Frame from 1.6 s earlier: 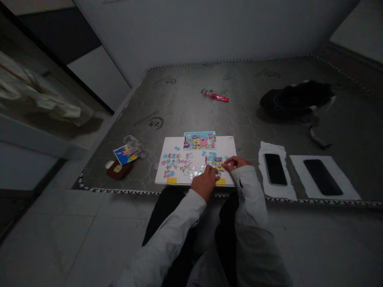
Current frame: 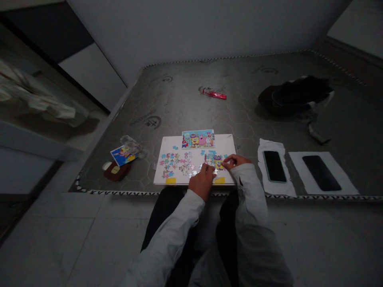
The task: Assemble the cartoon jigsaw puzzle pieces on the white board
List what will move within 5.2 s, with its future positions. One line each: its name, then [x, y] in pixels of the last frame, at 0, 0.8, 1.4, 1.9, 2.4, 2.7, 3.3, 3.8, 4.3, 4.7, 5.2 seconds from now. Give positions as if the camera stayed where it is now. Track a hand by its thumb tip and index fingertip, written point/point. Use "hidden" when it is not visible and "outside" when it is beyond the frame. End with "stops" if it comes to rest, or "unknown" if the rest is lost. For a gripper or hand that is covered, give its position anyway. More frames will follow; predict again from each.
small pink jigsaw piece: [214, 168] [213, 168] [213, 168] [214, 169] [213, 171] [213, 170] [210, 168] [205, 166] [205, 166] [209, 169] [213, 172]
left hand: [214, 175]/[213, 170] [212, 178]/[217, 170] [210, 178]/[216, 170] [211, 180]/[216, 171] [210, 181]/[216, 171] [213, 180]/[217, 171] [212, 177]/[214, 169] [209, 173]/[209, 166] [206, 173]/[207, 166] [211, 176]/[213, 171] [215, 180]/[217, 174]

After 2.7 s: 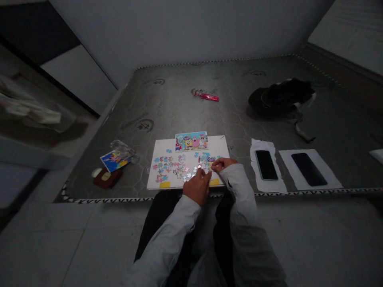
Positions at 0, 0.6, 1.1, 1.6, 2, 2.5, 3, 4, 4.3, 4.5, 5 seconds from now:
small pink jigsaw piece: [207, 171] [204, 170] [199, 168] [199, 168] [203, 171] [207, 173] [200, 169] stops
left hand: [207, 182]/[211, 173] [206, 179]/[208, 170] [203, 175]/[203, 168] [200, 175]/[201, 168] [205, 178]/[207, 172] [209, 181]/[211, 176] [201, 176]/[203, 170] stops

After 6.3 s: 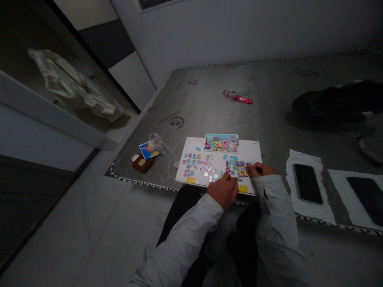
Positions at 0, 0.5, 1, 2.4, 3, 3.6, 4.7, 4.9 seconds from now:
small pink jigsaw piece: [233, 175] [233, 176] [230, 171] hidden hidden [220, 181] stops
left hand: [236, 185]/[237, 181] [235, 186]/[237, 180] [234, 184]/[233, 181] [236, 184]/[231, 179] [235, 183]/[230, 177] [251, 197]/[246, 196] [221, 186]/[216, 181] [221, 185]/[217, 180]

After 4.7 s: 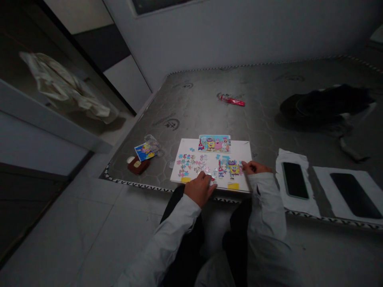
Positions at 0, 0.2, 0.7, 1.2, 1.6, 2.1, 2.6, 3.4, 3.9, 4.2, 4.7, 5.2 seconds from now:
small pink jigsaw piece: [212, 183] [212, 182] [213, 182] [215, 181] [217, 180] [216, 182] [215, 183] [216, 184] [224, 175] stops
left hand: [215, 185]/[210, 180] [214, 183]/[210, 179] [214, 183]/[212, 178] [216, 184]/[216, 182] [216, 181]/[217, 177] [218, 185]/[216, 180] [217, 187]/[215, 181] [216, 187]/[215, 181] [225, 180]/[222, 175] [224, 180]/[221, 174] [225, 180]/[221, 174] [223, 182]/[223, 179]
right hand: [242, 160]/[245, 171] [242, 160]/[245, 171] [241, 160]/[244, 170] [241, 160]/[244, 170] [241, 159]/[243, 170] [239, 161]/[244, 171] [238, 161]/[242, 171] [238, 160]/[242, 171] [236, 161]/[240, 170] [237, 161]/[240, 170] [229, 167]/[234, 171] [224, 173]/[228, 172]

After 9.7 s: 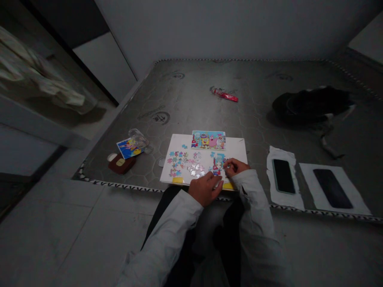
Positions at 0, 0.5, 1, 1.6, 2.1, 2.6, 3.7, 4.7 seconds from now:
left hand: [221, 182]/[221, 178] [220, 182]/[220, 179] [219, 181]/[221, 174] [219, 181]/[221, 176] [219, 181]/[221, 177] [219, 181]/[221, 176] [219, 183]/[214, 191] [221, 184]/[214, 191]

